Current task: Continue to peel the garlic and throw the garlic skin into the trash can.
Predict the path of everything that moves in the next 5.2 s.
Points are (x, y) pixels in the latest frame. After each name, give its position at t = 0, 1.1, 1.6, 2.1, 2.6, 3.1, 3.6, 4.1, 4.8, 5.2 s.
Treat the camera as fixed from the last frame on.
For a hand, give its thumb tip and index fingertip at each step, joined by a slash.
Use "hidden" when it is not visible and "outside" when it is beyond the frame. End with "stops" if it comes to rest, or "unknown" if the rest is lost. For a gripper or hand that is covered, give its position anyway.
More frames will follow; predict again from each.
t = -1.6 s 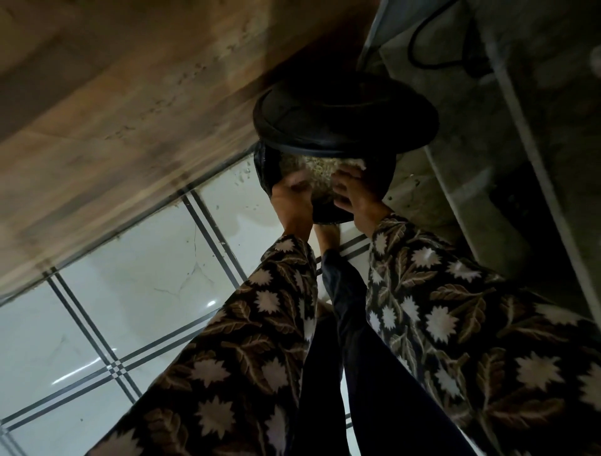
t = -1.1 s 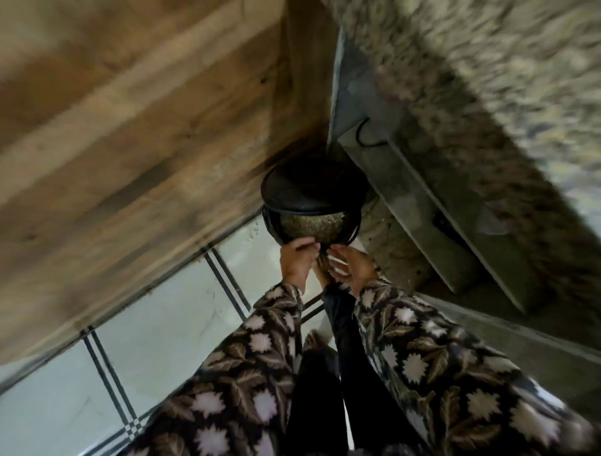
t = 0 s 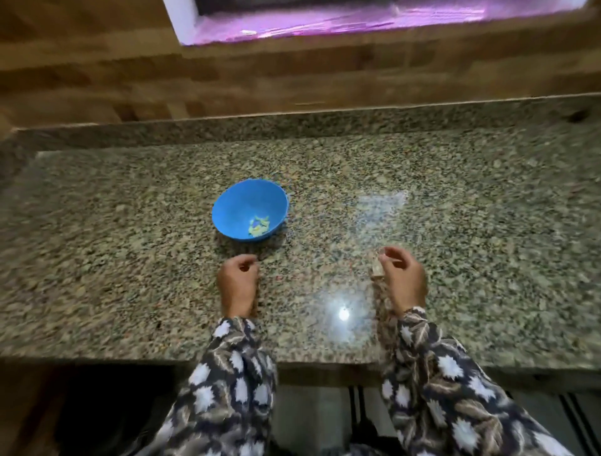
partial garlic bulb: (378, 268) (337, 259) (335, 261) (359, 263) hidden hidden hidden hidden hidden (365, 281)
left hand: (255, 264)/(255, 258) (333, 260)/(335, 256) (331, 255)/(335, 258) (318, 266)/(318, 263) (316, 268)/(316, 268) (324, 276)/(324, 274) (316, 286)/(319, 290) (320, 279)/(323, 281) stops
right hand: (382, 257)/(383, 248) (341, 260)/(338, 252) (333, 262)/(332, 257) (358, 263)/(362, 259) (340, 272)/(341, 255) (322, 281)/(321, 277) (321, 280)/(318, 286) (324, 283)/(320, 290) (325, 282)/(324, 283) (326, 280)/(320, 280)

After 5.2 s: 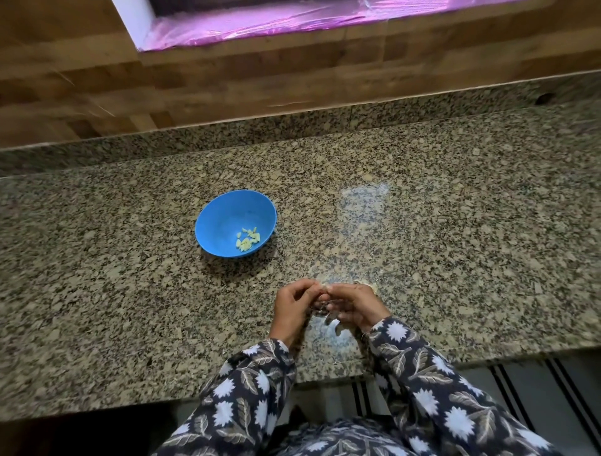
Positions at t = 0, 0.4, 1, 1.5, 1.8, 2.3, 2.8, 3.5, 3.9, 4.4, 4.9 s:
partial garlic bulb: (366, 286) (366, 286) (366, 286) (366, 286) (366, 286) (366, 286) (389, 284) (421, 280) (475, 280) (470, 280) (470, 280)
garlic clove: (324, 288) (319, 294) (322, 298) (321, 293) (324, 291) (328, 289) (309, 291) (284, 293) stops
left hand: (319, 288)/(323, 286) (318, 292)/(320, 290) (319, 290)/(321, 284) (315, 293)/(317, 299) (323, 292)/(328, 297) (327, 293)/(325, 280) (288, 291)/(282, 280) (382, 298)/(355, 263) (420, 276)/(417, 253) (419, 289)/(393, 255) (393, 308)/(400, 298)
right hand: (326, 291)/(320, 292) (324, 296)/(331, 297) (324, 298)/(320, 302) (327, 288)/(322, 291) (326, 292)/(325, 283) (328, 293)/(325, 305) (340, 295)/(339, 284) (420, 289)/(425, 273) (468, 286)/(474, 274) (469, 294)/(489, 274) (453, 292)/(463, 270)

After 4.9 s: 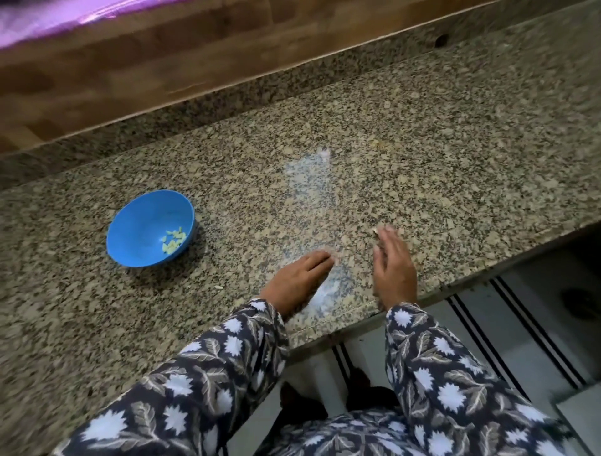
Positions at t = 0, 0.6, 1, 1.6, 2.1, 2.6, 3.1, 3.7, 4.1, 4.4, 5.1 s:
partial garlic bulb: (377, 231) (377, 231) (377, 231) (377, 231) (377, 231) (377, 231) (377, 231) (377, 231) (377, 231) (377, 231) (328, 231)
left hand: (324, 274)/(332, 263) (257, 321)/(261, 308) (216, 323)/(218, 318) outside outside outside outside outside outside (154, 357)/(159, 342) (156, 229)/(154, 224)
right hand: (375, 245)/(381, 223) (298, 267)/(299, 249) (245, 287)/(241, 276) outside outside outside outside outside outside (175, 323)/(169, 319) (375, 230)/(376, 213)

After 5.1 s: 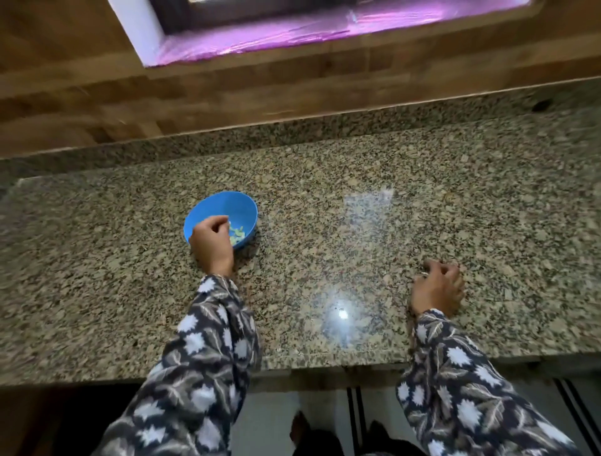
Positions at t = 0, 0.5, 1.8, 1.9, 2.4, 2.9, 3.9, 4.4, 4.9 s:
partial garlic bulb: (349, 275) (334, 253) (297, 269) (296, 270) (298, 271) (304, 270) (344, 271) (362, 272) (362, 272)
left hand: (226, 223)/(225, 218) (310, 257)/(312, 246) (299, 271)/(295, 260) (298, 273)/(295, 262) (299, 267)/(300, 265) (306, 276)/(305, 267) (292, 285)/(295, 283) (301, 289)/(298, 287) (294, 288)/(296, 279)
right hand: (421, 278)/(426, 261) (331, 258)/(332, 251) (308, 270)/(306, 267) (306, 269)/(303, 268) (305, 272)/(300, 271) (304, 271)/(306, 273) (349, 265)/(349, 257) (299, 284)/(293, 276) (297, 292)/(293, 292)

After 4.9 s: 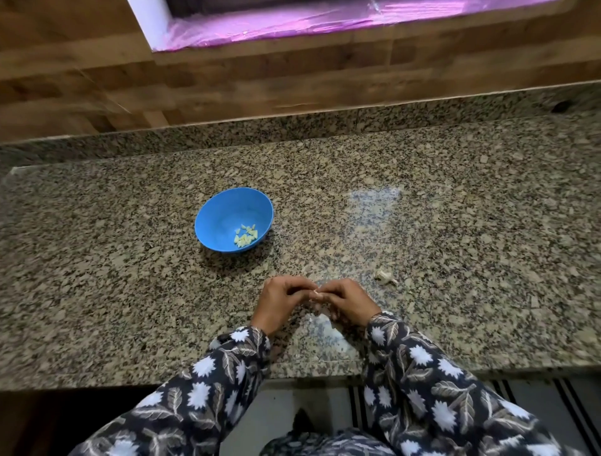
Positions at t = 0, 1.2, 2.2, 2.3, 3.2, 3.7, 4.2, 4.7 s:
garlic clove: (316, 291) (318, 291) (319, 295) (317, 296) (317, 296) (310, 294) (312, 296) (302, 294)
left hand: (313, 292)/(316, 283) (313, 294)/(320, 295) (315, 295)/(317, 294) (316, 296)/(317, 291) (314, 300)/(315, 291) (309, 300)/(308, 290) (308, 302)/(308, 293) (299, 303)/(299, 291)
right hand: (316, 297)/(311, 296) (323, 292)/(320, 282) (323, 294)/(320, 284) (318, 297)/(317, 295) (321, 298)/(314, 293) (313, 291)/(309, 295) (317, 297)/(313, 295) (327, 289)/(324, 292)

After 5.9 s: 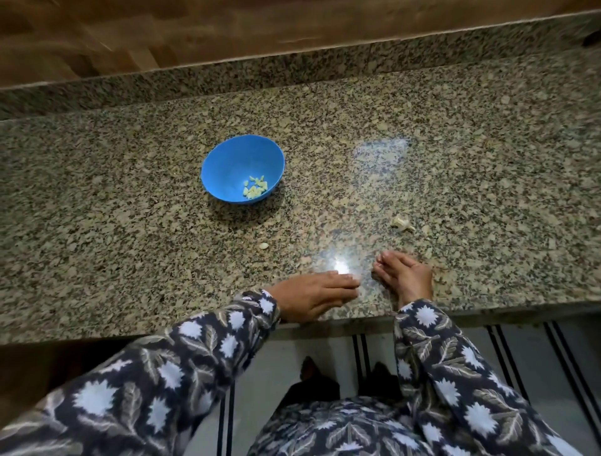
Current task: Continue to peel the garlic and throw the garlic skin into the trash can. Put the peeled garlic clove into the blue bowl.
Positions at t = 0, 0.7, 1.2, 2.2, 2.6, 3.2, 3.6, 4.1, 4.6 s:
bits of garlic skin: hidden hidden (163, 317) outside (76, 424) hidden hidden hidden hidden
left hand: (344, 303)/(357, 291) (254, 319)/(264, 303) (162, 319)/(162, 317) outside (73, 431)/(83, 424) (89, 409)/(84, 404) (2, 428)/outside (245, 266)/(248, 251) (253, 167)/(251, 166)
right hand: (381, 254)/(380, 251) (319, 261)/(318, 260) (228, 303)/(225, 304) (10, 444)/(18, 440) (90, 399)/(97, 396) (88, 395)/(90, 396) (18, 402)/(12, 408) (281, 247)/(282, 238) (395, 225)/(401, 218)

